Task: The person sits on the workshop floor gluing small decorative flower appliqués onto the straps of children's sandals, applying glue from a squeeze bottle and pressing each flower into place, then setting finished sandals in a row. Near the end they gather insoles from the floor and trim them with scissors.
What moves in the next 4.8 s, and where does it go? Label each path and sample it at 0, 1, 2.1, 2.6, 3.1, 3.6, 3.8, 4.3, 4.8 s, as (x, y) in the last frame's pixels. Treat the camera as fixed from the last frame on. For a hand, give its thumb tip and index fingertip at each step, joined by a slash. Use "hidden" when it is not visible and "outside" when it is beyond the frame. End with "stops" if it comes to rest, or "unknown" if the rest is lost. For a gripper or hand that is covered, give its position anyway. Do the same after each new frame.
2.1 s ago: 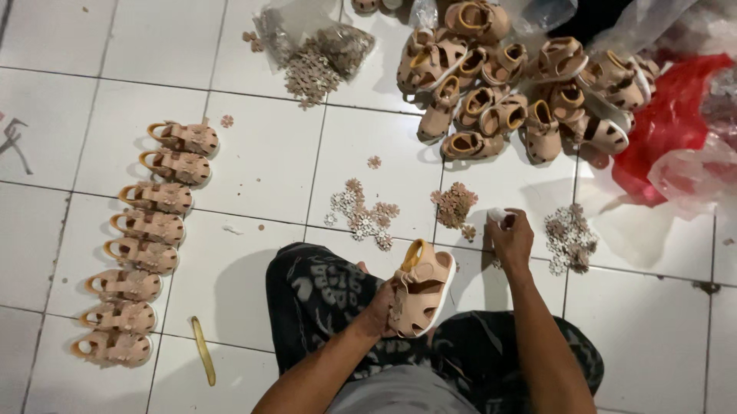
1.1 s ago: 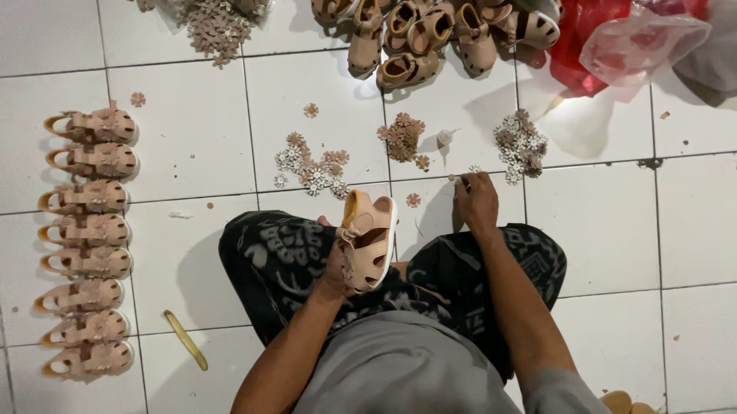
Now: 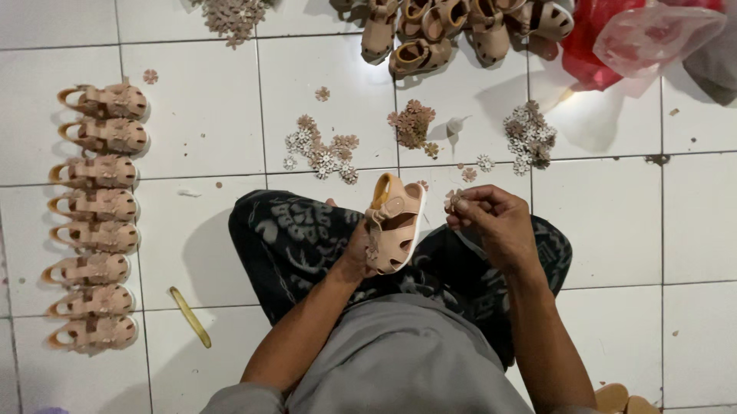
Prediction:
tan child's sandal with white sole: (395, 224) (402, 233) (395, 260) (394, 257) (392, 252) (387, 252) stops
pinkish-tan flower appliqué: (454, 201) (407, 218) hidden hidden hidden hidden hidden hidden hidden
left hand: (376, 206)/(407, 208) (387, 209)/(417, 214) (409, 220)/(424, 238) (414, 224)/(424, 242) (412, 218)/(415, 240) (408, 216)/(419, 233) (409, 218)/(420, 232) (411, 216)/(420, 230) (409, 218)/(421, 225)
right hand: (461, 202)/(457, 198) (419, 217)/(423, 216) (421, 257)/(417, 243) (422, 263)/(424, 255) (421, 262)/(417, 258) (414, 266)/(410, 259) (414, 265)/(410, 260) (420, 263)/(411, 252) (416, 258)/(408, 248)

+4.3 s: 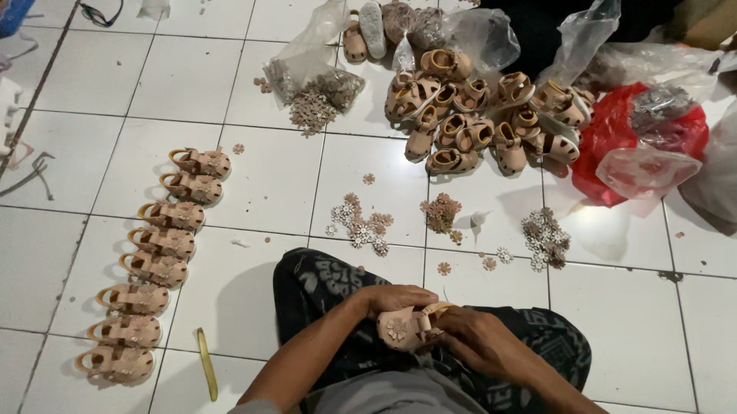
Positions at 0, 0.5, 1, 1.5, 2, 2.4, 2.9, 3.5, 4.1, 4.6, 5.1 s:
tan child's sandal with white sole: (410, 327) (410, 325) (409, 323) (407, 321) (406, 316) (419, 287) (418, 289) (411, 280) (408, 287) (399, 265) (406, 258)
small white glue squeeze bottle: (478, 220) (478, 220) (478, 220) (478, 220) (478, 220) (478, 220) (478, 220) (478, 220) (478, 220) (481, 226) (484, 257)
left hand: (435, 298)/(442, 314) (433, 300)/(443, 309) (430, 294)/(438, 308) (431, 292)/(441, 306) (426, 285)/(440, 293) (413, 259)/(446, 270) (406, 255)/(437, 264) (397, 248)/(432, 261) (391, 260)/(420, 266) (376, 243)/(409, 243) (389, 254)/(405, 238)
right hand: (444, 340)/(435, 329) (439, 336)/(431, 326) (442, 339)/(433, 322) (441, 338)/(431, 320) (441, 326)/(429, 308) (459, 286)/(463, 264) (448, 279)/(451, 267) (470, 277)/(472, 269) (426, 293)/(428, 284) (466, 231)/(490, 216) (482, 264)/(484, 259)

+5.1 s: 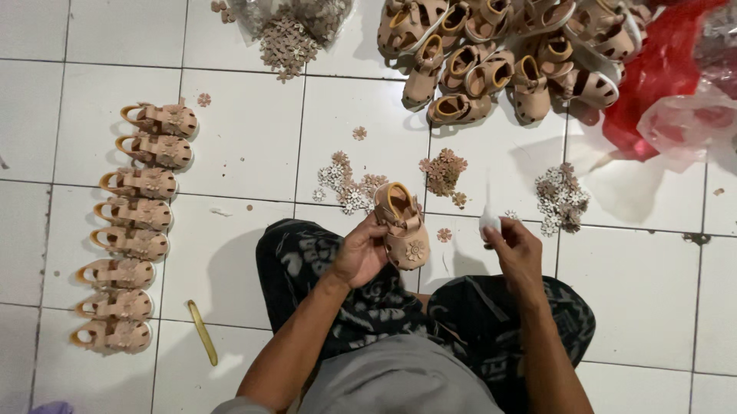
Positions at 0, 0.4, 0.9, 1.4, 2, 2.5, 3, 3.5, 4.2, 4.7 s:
small white glue squeeze bottle: (491, 222) (534, 306) (502, 322) (496, 315) (495, 314) (495, 317) stops
left hand: (382, 223)/(401, 203) (384, 238)/(390, 203) (381, 249)/(380, 200) (383, 255)/(382, 203) (387, 251)/(383, 205) (389, 256)/(386, 209) (387, 255)/(387, 210) (389, 256)/(387, 210) (390, 259)/(388, 214) (392, 261)/(390, 217)
right hand: (488, 227)/(490, 220) (537, 307)/(548, 290) (505, 319)/(519, 301) (500, 313)/(514, 296) (498, 313)/(513, 296) (499, 316)/(514, 301) stops

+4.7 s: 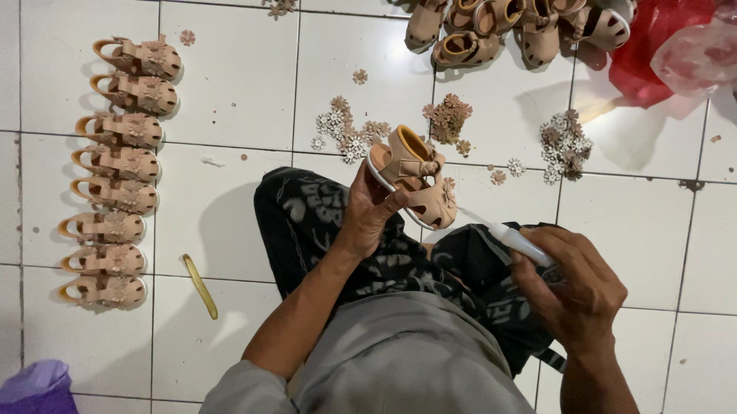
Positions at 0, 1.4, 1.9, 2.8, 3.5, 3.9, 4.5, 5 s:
tan child's sandal with white sole: (412, 178) (380, 164) (383, 168) (395, 175) stops
small white glue squeeze bottle: (519, 244) (497, 127) stops
small tan flower appliqué: (463, 147) (463, 147) (467, 148) (462, 193) (475, 184) (479, 178) (480, 184) (454, 170)
left hand: (403, 196)/(397, 156) (370, 176)/(361, 143) (376, 180)/(364, 146) (385, 186)/(383, 153) stops
right hand: (513, 249)/(526, 235) (485, 129)/(499, 123) (460, 149)/(462, 143) (464, 189)/(460, 187) (474, 183)/(470, 187) (477, 179)/(473, 185) (478, 184)/(473, 185) (518, 170)/(521, 166)

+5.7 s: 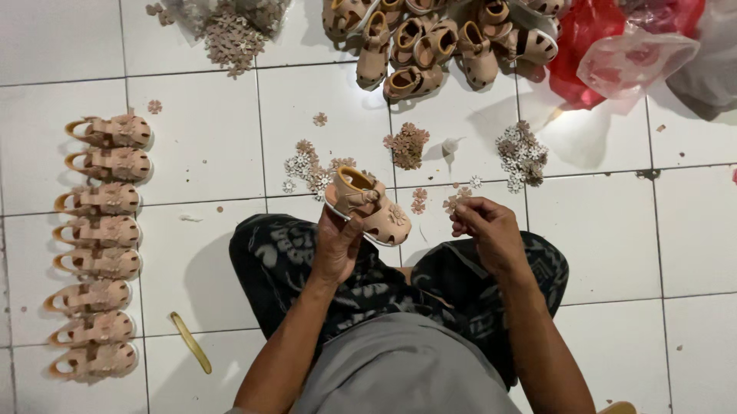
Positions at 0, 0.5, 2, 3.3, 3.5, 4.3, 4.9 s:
tan child's sandal with white sole: (368, 207) (370, 208) (380, 219) (398, 216) (398, 217) (390, 210) (387, 203)
pinkish-tan flower appliqué: (453, 206) (398, 231) (391, 242) (375, 247) (375, 245) (373, 232) (376, 227)
left hand: (356, 220)/(352, 191) (368, 225)/(354, 184) (363, 219)/(374, 195) (382, 199)/(406, 191) (385, 195)/(409, 198) (363, 188)/(397, 195) (355, 186)/(387, 192)
right hand: (461, 207)/(457, 208) (403, 237)/(406, 236) (427, 227)/(428, 209) (383, 248)/(382, 237) (384, 248)/(384, 234) (412, 215)/(417, 189) (391, 235)/(392, 224)

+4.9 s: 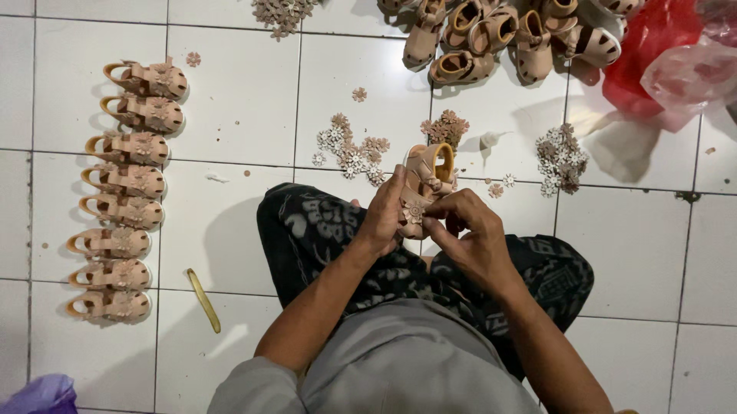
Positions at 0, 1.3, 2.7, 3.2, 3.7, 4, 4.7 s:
tan child's sandal with white sole: (425, 190) (410, 176) (387, 147) (388, 165) (388, 165) (393, 169) (403, 172)
small white glue squeeze bottle: (488, 141) (488, 141) (488, 141) (488, 141) (482, 158) (486, 210) (470, 218)
left hand: (396, 167)/(426, 178) (393, 166)/(389, 141) (374, 134)/(379, 124) (364, 152)/(385, 144) (366, 157)/(375, 145) (368, 159)/(377, 146) (376, 163)/(386, 151)
right hand: (428, 223)/(431, 211) (414, 205)/(420, 202) (405, 236)/(410, 227) (482, 162)/(507, 146) (477, 166)/(487, 159) (488, 220)/(492, 207) (474, 226)/(482, 210)

